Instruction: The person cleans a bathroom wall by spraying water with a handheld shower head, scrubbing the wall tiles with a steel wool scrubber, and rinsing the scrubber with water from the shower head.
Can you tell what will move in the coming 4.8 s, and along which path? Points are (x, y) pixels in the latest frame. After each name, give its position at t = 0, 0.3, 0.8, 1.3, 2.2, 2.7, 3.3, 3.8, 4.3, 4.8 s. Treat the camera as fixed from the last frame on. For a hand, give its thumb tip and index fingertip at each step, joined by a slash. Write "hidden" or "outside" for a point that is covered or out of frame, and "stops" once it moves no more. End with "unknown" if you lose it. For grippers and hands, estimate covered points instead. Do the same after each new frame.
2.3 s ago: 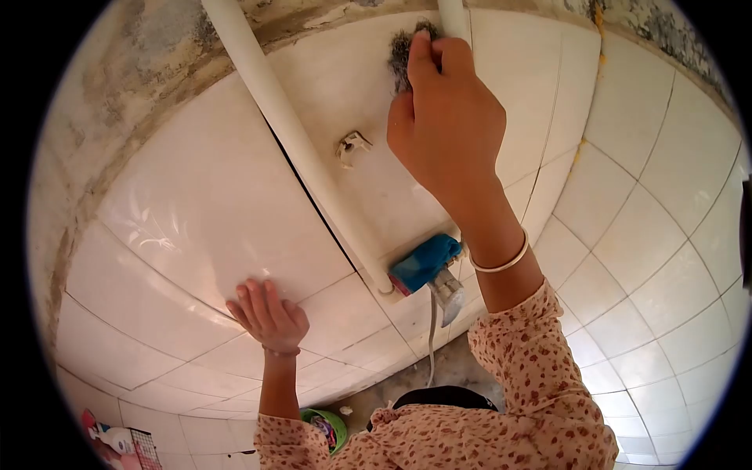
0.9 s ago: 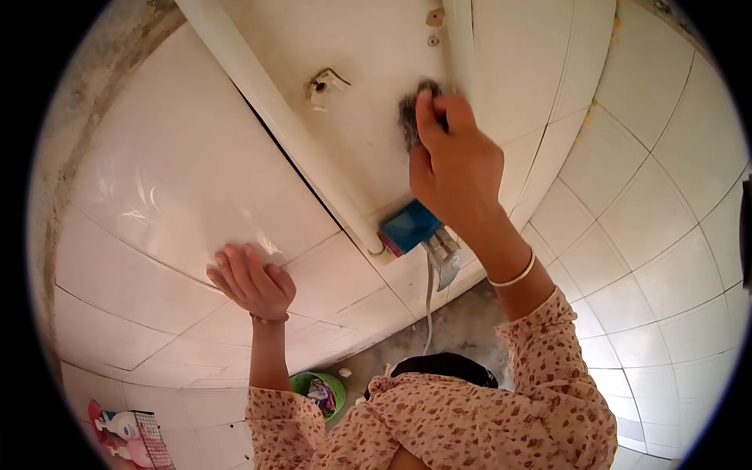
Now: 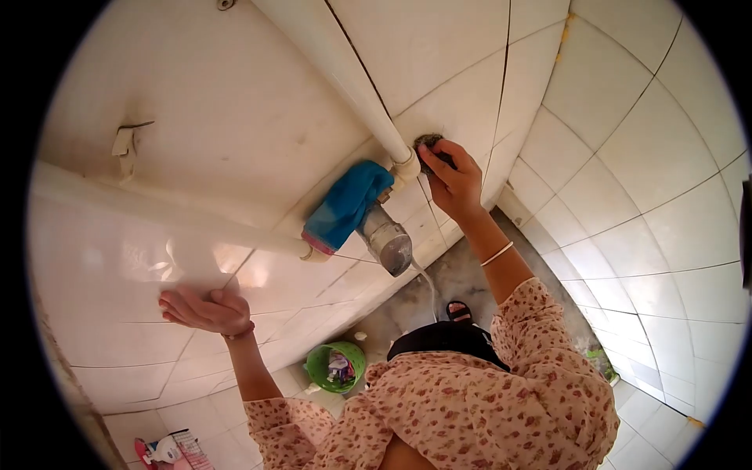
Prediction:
steel wool scrubber: (430, 150) (412, 116) (413, 109) (416, 109) (411, 122) (421, 132) (464, 125) (482, 90) (435, 62) (417, 86)
right hand: (435, 160)/(419, 143) (430, 133)/(414, 124) (428, 129)/(417, 111) (433, 115)/(428, 98) (423, 137)/(412, 125) (434, 144)/(427, 134) (462, 131)/(469, 116) (473, 93)/(486, 83) (444, 85)/(439, 63) (427, 102)/(408, 81)

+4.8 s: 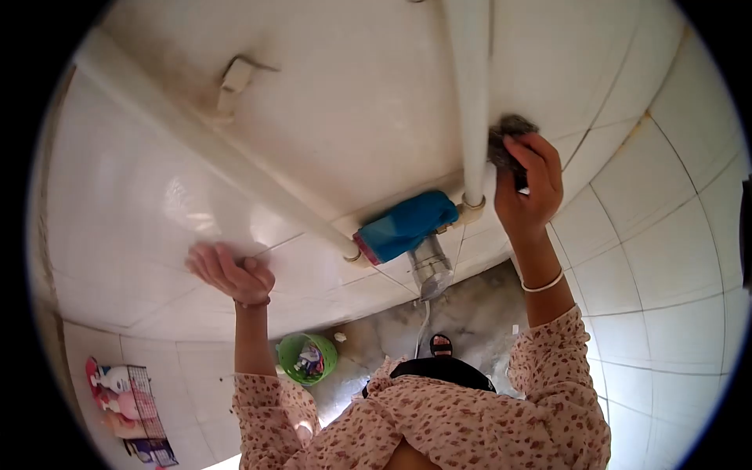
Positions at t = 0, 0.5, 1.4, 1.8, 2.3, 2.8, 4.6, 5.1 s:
steel wool scrubber: (510, 146) (551, 161) (508, 203) (503, 213) (506, 210) (463, 299) hidden (544, 250)
chrome handheld shower head: hidden hidden (384, 395) (395, 396) (382, 387) (356, 390) hidden (471, 317)
left hand: (247, 260)/(215, 241) (338, 340)/(336, 321) (406, 396)/(408, 397) (404, 388)/(408, 394) (394, 386)/(395, 387) (358, 406)/(360, 403) unknown
right hand: (511, 162)/(506, 140) (547, 152)/(560, 147) (494, 198)/(510, 187) (487, 206)/(498, 202) (491, 205)/(505, 193) (452, 298)/(449, 264) unknown

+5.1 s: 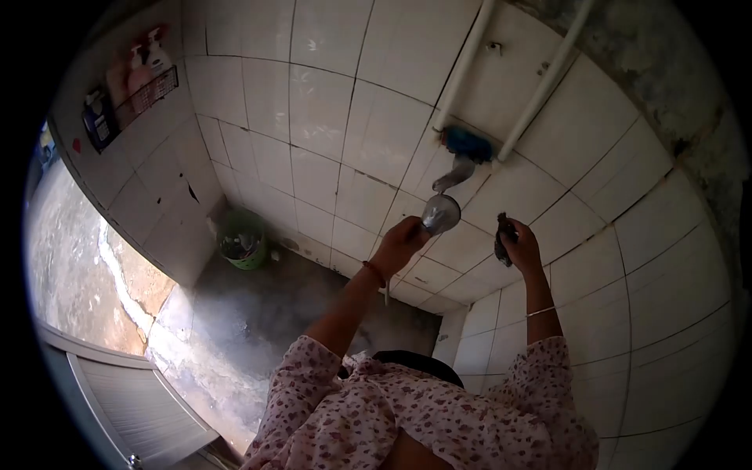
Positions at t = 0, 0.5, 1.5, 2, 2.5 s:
steel wool scrubber: (504, 240) (466, 274) (408, 245) (439, 191) (393, 270)
chrome handheld shower head: (438, 216) (363, 250) (333, 238) (417, 146) (330, 228)
left hand: (428, 235)/(427, 231) (363, 264)/(361, 264) (333, 249)/(336, 252) (423, 158)/(419, 158) (335, 234)/(340, 237)
right hand: (502, 234)/(507, 221) (462, 272)/(465, 256) (407, 250)/(407, 229) (442, 201)/(438, 170) (388, 270)/(381, 247)

